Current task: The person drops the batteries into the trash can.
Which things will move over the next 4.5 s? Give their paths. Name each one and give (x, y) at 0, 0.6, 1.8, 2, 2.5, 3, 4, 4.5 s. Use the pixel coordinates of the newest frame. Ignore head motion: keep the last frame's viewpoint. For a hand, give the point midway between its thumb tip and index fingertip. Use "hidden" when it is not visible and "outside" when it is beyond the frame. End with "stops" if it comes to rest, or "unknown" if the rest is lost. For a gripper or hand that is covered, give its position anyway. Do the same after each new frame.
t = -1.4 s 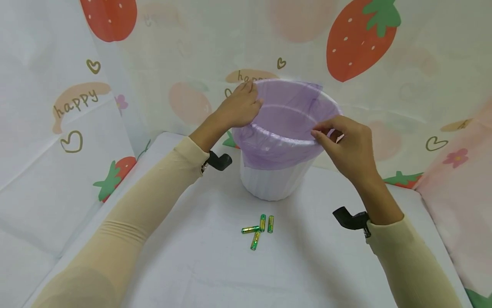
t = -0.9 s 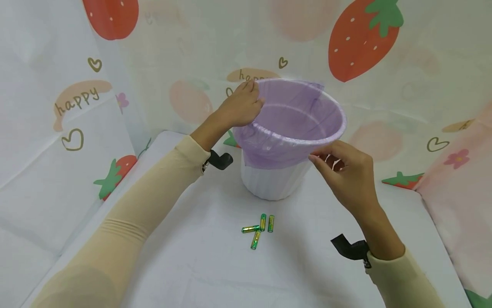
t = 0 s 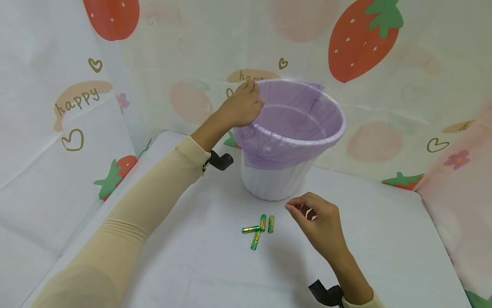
right hand: (282, 204) (273, 215) (270, 223) (270, 225) (268, 227) (268, 227) (273, 222) (273, 214)

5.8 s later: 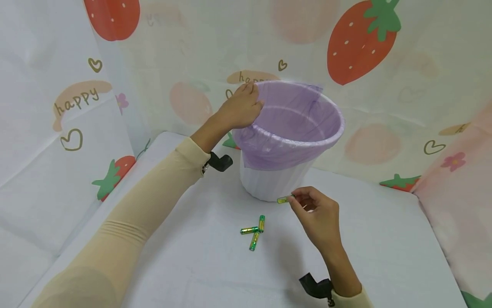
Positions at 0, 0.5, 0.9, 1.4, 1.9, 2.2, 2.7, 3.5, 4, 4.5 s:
green and gold battery: (284, 199) (291, 188) (297, 176) (303, 160) (309, 150) (308, 142) (312, 126) hidden hidden hidden
right hand: (284, 195) (291, 184) (299, 174) (305, 161) (310, 148) (312, 140) (312, 122) (304, 121) (305, 125) (306, 139)

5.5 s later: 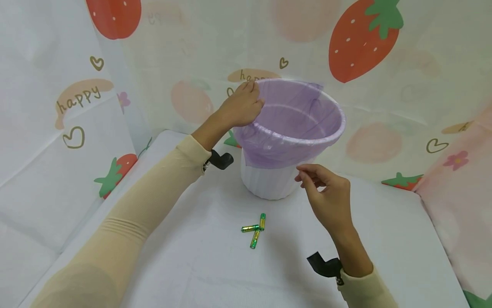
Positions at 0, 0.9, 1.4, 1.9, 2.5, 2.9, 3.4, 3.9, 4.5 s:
right hand: (292, 170) (280, 198) (271, 205) (262, 211) (259, 216) (261, 217) stops

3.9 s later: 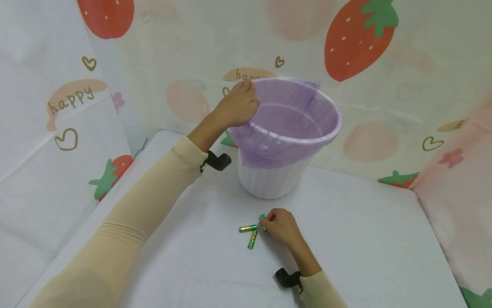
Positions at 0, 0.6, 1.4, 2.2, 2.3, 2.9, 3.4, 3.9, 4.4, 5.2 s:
green and gold battery: (263, 222) (264, 222) (266, 221) (264, 220) (263, 219) (270, 210) (278, 201) (288, 193) (300, 165) (310, 129)
right hand: (260, 219) (261, 218) (262, 217) (260, 216) (259, 215) (264, 206) (273, 199) (284, 192) (296, 166) (305, 130)

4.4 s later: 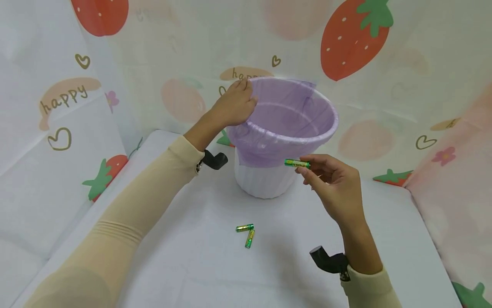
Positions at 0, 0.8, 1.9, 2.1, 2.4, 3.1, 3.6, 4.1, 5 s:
green and gold battery: (298, 163) (307, 128) (298, 118) hidden hidden hidden hidden hidden hidden
right hand: (293, 165) (302, 129) (295, 115) (296, 114) (295, 116) (294, 136) (286, 163) (278, 185) (260, 210)

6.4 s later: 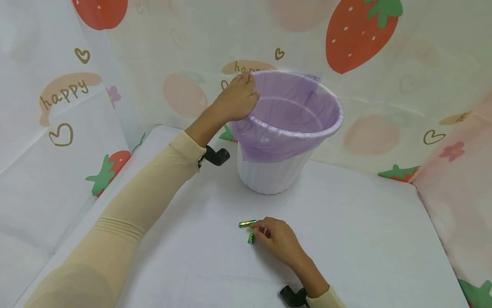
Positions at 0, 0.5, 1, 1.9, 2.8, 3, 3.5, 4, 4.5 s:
green and gold battery: (252, 235) (253, 238) (263, 238) (265, 237) (263, 239) (263, 239) (264, 236) (270, 229) (274, 224)
right hand: (249, 225) (248, 231) (256, 232) (260, 233) (256, 235) (256, 235) (260, 232) (262, 226) (265, 221)

